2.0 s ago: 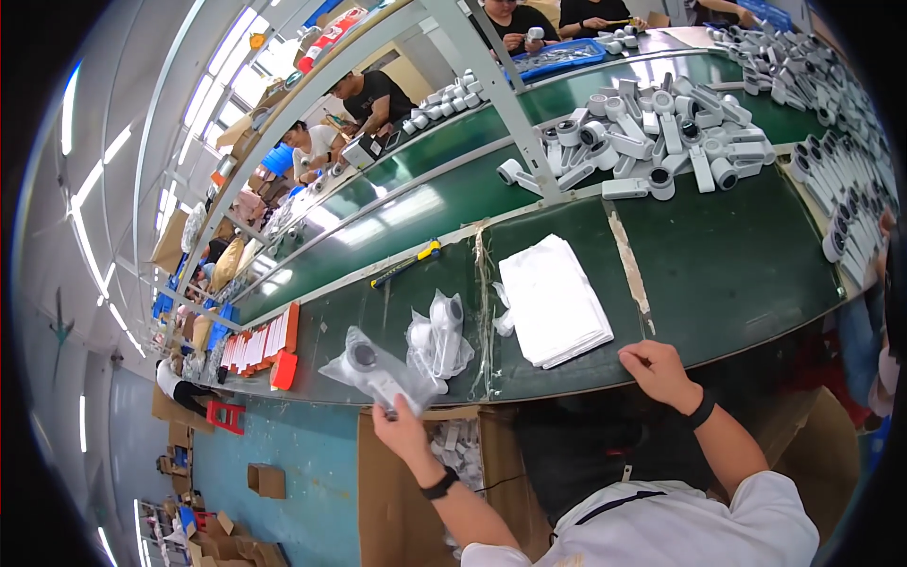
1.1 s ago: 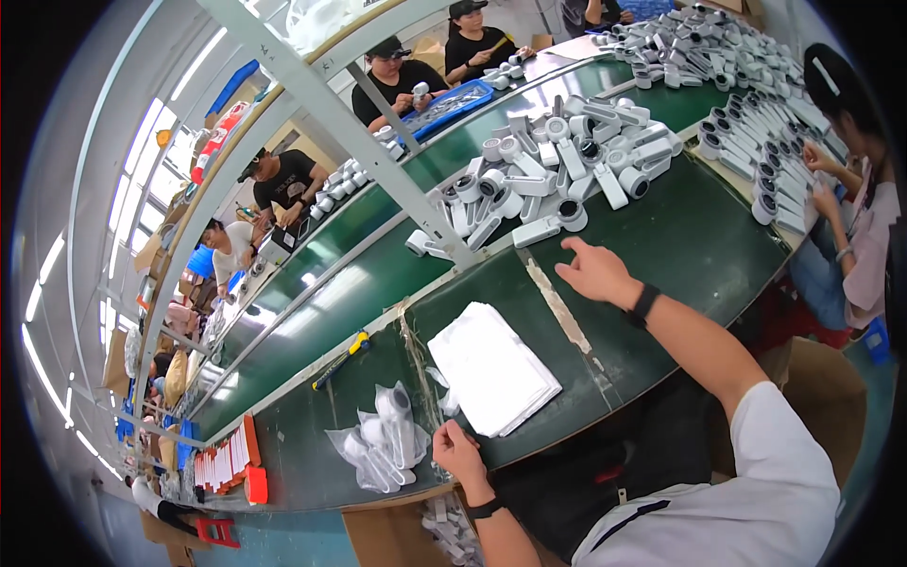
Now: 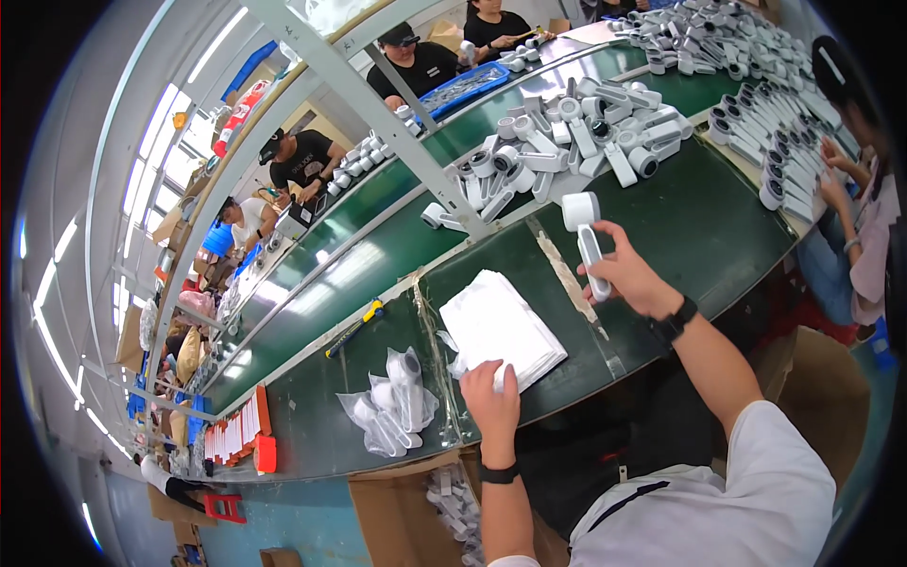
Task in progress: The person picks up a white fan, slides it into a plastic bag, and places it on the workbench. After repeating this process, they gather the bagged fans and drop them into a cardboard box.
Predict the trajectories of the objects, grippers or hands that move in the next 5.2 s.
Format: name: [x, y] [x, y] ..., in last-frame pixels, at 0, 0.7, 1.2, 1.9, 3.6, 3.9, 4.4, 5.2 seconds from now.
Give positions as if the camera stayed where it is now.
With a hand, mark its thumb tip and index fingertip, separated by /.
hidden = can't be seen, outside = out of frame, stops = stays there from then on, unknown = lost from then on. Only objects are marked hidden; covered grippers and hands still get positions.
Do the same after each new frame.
white handheld fan: [585, 238] [591, 323] [584, 317] [597, 406] [528, 376] [481, 409] [333, 452] [361, 418]
clear plastic bag: [502, 335] [539, 347] [544, 368] [564, 374] [544, 379] [499, 410] [338, 454] [361, 419]
left hand: [508, 368]/[499, 362] [540, 360]/[537, 358] [524, 364]/[529, 363] [533, 362]/[536, 362] [557, 399]/[556, 374] [502, 434]/[516, 401] [353, 455]/[347, 462] [423, 409]/[380, 414]
right hand: [595, 270]/[590, 242] [576, 374]/[582, 345] [568, 363]/[571, 343] [620, 417]/[598, 373] [589, 356]/[582, 343] [570, 400]/[563, 393] [588, 372]/[585, 365] [587, 373]/[587, 370]

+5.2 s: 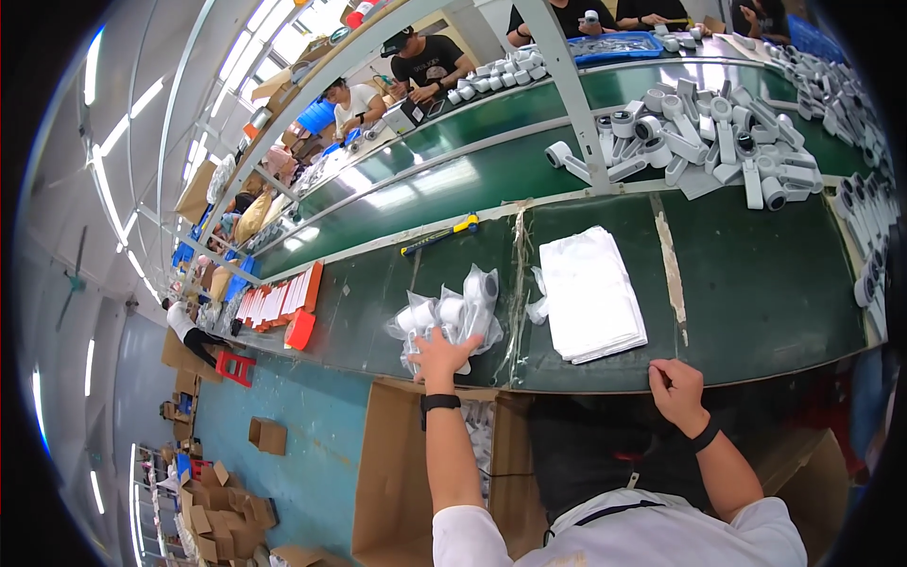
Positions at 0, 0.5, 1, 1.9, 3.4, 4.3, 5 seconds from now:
bunch of bagged white fans: [449, 320] [455, 315] [458, 311] [445, 313] [378, 380] [464, 437] [457, 422]
left hand: [482, 339]/[435, 329] [481, 339]/[443, 328] [495, 324]/[450, 318] [476, 326]/[441, 319] [414, 405]/[379, 405] [481, 441]/[468, 455] [414, 386]/[416, 384]
right hand: [654, 368]/[655, 365] [654, 372]/[654, 370] [657, 372]/[656, 369] [656, 373]/[655, 369] [659, 370]/[657, 368] [676, 364]/[675, 361] [660, 367]/[660, 367]

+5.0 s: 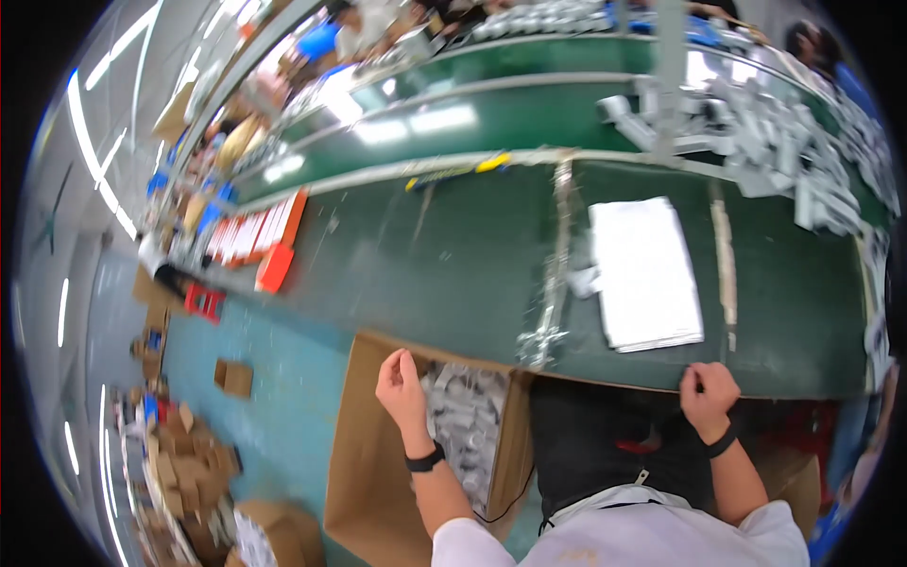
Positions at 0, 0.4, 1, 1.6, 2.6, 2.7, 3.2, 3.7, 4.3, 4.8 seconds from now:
white handheld fan: [805, 201] [805, 201] [795, 193] [822, 244] [748, 341] [747, 331] [755, 320] [782, 364] [750, 386] [770, 351]
clear plastic bag: hidden hidden hidden hidden [718, 352] [726, 369] [721, 375] [750, 373] [776, 355] [784, 355]
left hand: [408, 355]/[409, 352] [556, 295]/[551, 290] [546, 301]/[549, 304] [578, 301]/[577, 296] [679, 346]/[674, 343] [681, 349]/[678, 347] [666, 328]/[669, 337] [685, 329]/[684, 329] [712, 346]/[710, 342] [733, 407]/[738, 403]
right hand: [695, 368]/[696, 368] [744, 353]/[747, 334] [783, 210]/[798, 195] [811, 294]/[801, 257] [696, 386]/[707, 357] [692, 381]/[702, 349] [707, 358]/[716, 338] [745, 398]/[751, 369] [729, 415]/[727, 364] [723, 378]/[756, 331]

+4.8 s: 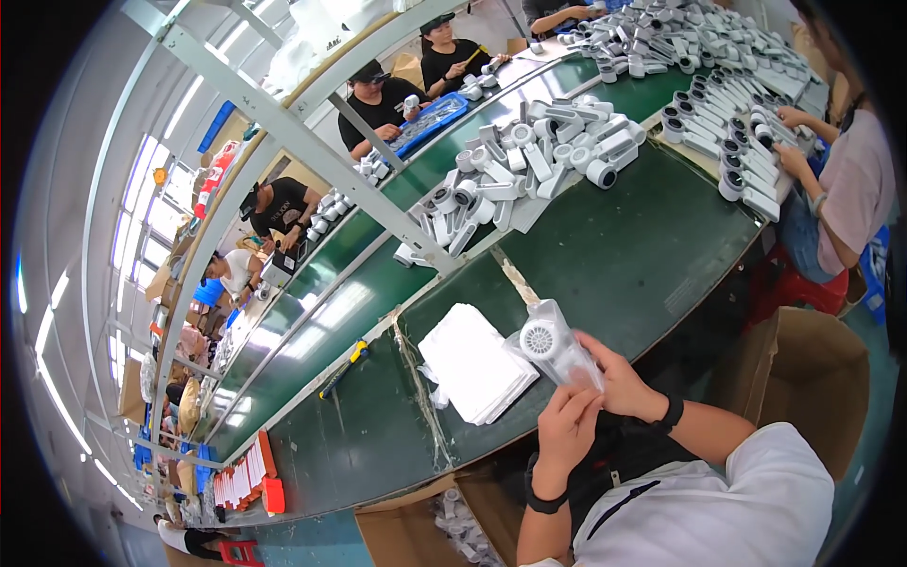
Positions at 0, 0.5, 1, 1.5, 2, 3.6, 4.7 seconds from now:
white handheld fan: [556, 352] [514, 379] [377, 431] [386, 426] [389, 425] [391, 418] [391, 418]
clear plastic bag: [556, 350] [521, 382] [384, 431] [387, 425] [389, 424] stops
white handheld fan: [609, 169] [609, 169] [609, 169] [609, 169] [607, 181] [556, 336] [542, 391]
left hand: [590, 396]/[590, 391] [539, 404]/[530, 381] [401, 445]/[394, 444] [410, 438]/[384, 451] [407, 442]/[388, 454] [499, 387]/[510, 385] [523, 390]/[521, 389]
right hand: [576, 381]/[577, 328] [553, 376]/[547, 362] [578, 315]/[577, 305] [636, 180]/[629, 159] [632, 176]/[624, 166] [548, 377]/[551, 353] [561, 403]/[545, 364]

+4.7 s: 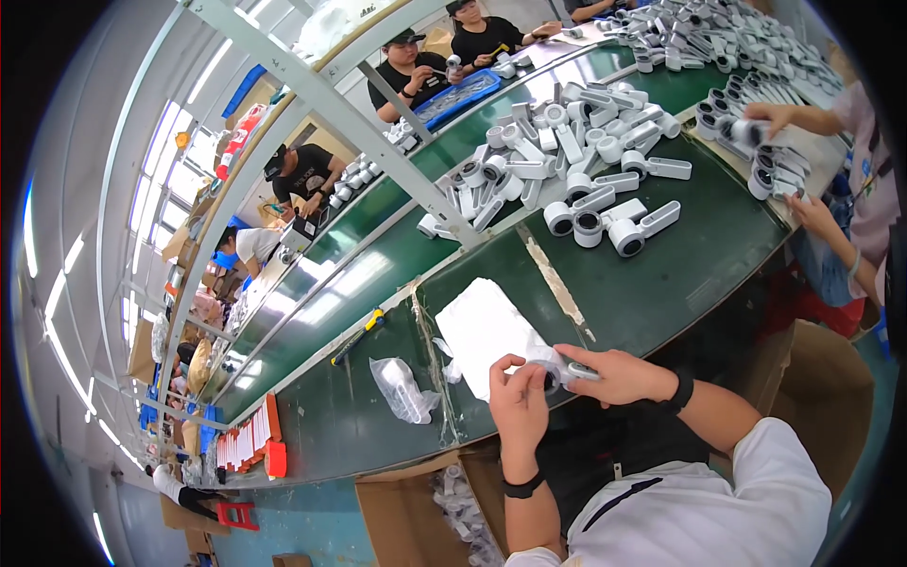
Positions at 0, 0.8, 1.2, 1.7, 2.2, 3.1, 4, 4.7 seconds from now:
white handheld fan: [558, 373] [535, 354] [376, 431] [384, 407] stops
clear plastic bag: [546, 361] [544, 358] [384, 430] [384, 407] stops
white handheld fan: [641, 230] [641, 230] [641, 230] [619, 246] [588, 306] [560, 336] [555, 312] [579, 379]
clear plastic bag: hidden hidden hidden hidden [493, 338] [504, 356] [534, 368] [537, 354]
left hand: [539, 370]/[537, 369] [550, 385]/[549, 367] [397, 446]/[392, 443] [393, 416]/[368, 424] [500, 354]/[495, 358] [491, 357]/[490, 348] [516, 375]/[512, 365] [548, 366]/[539, 355]
right hand: [575, 388]/[563, 346] [568, 359]/[563, 341] [634, 273]/[632, 255] [649, 270]/[650, 252] [612, 340]/[610, 323] [571, 375]/[575, 357] [560, 356]/[567, 328] [611, 396]/[590, 346]

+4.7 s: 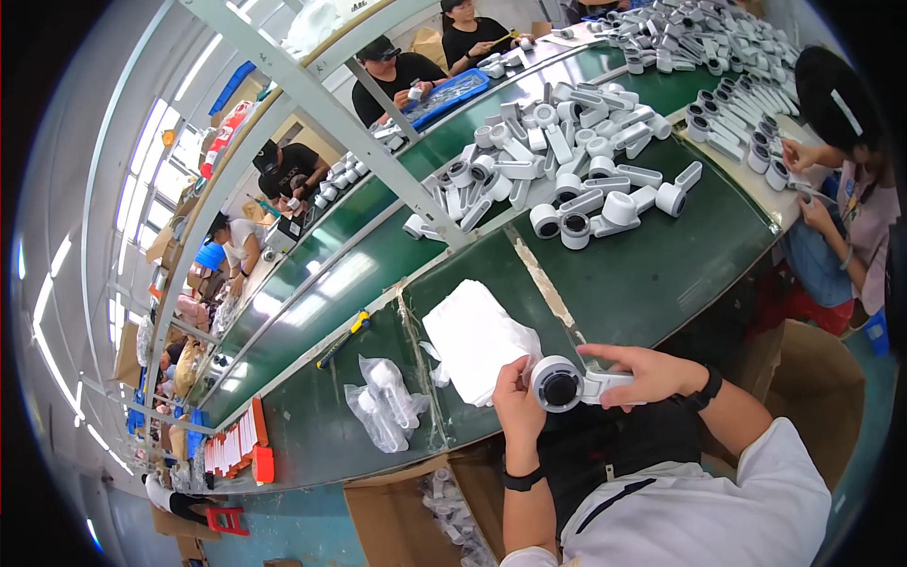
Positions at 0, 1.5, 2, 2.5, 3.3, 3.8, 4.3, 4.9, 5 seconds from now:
white handheld fan: [574, 384] [569, 384] [552, 348] [536, 356] [361, 429] stops
clear plastic bag: [527, 357] [536, 340] [538, 339] [536, 356] [361, 429] stops
white handheld fan: [628, 206] [628, 206] [628, 206] [628, 206] [628, 206] [625, 209] [611, 231] [578, 321] [572, 327]
left hand: [538, 369]/[528, 358] [527, 360]/[529, 357] [558, 365]/[553, 361] [547, 380]/[541, 360] [376, 441]/[360, 447] [493, 367]/[476, 356] [484, 363]/[480, 362] stops
right hand: [604, 399]/[582, 348] [594, 399]/[566, 360] [568, 368]/[564, 340] [559, 366]/[557, 339] [618, 267]/[617, 244] [647, 215]/[627, 197] [616, 270]/[607, 245] [583, 358]/[575, 337] [576, 364]/[568, 344]

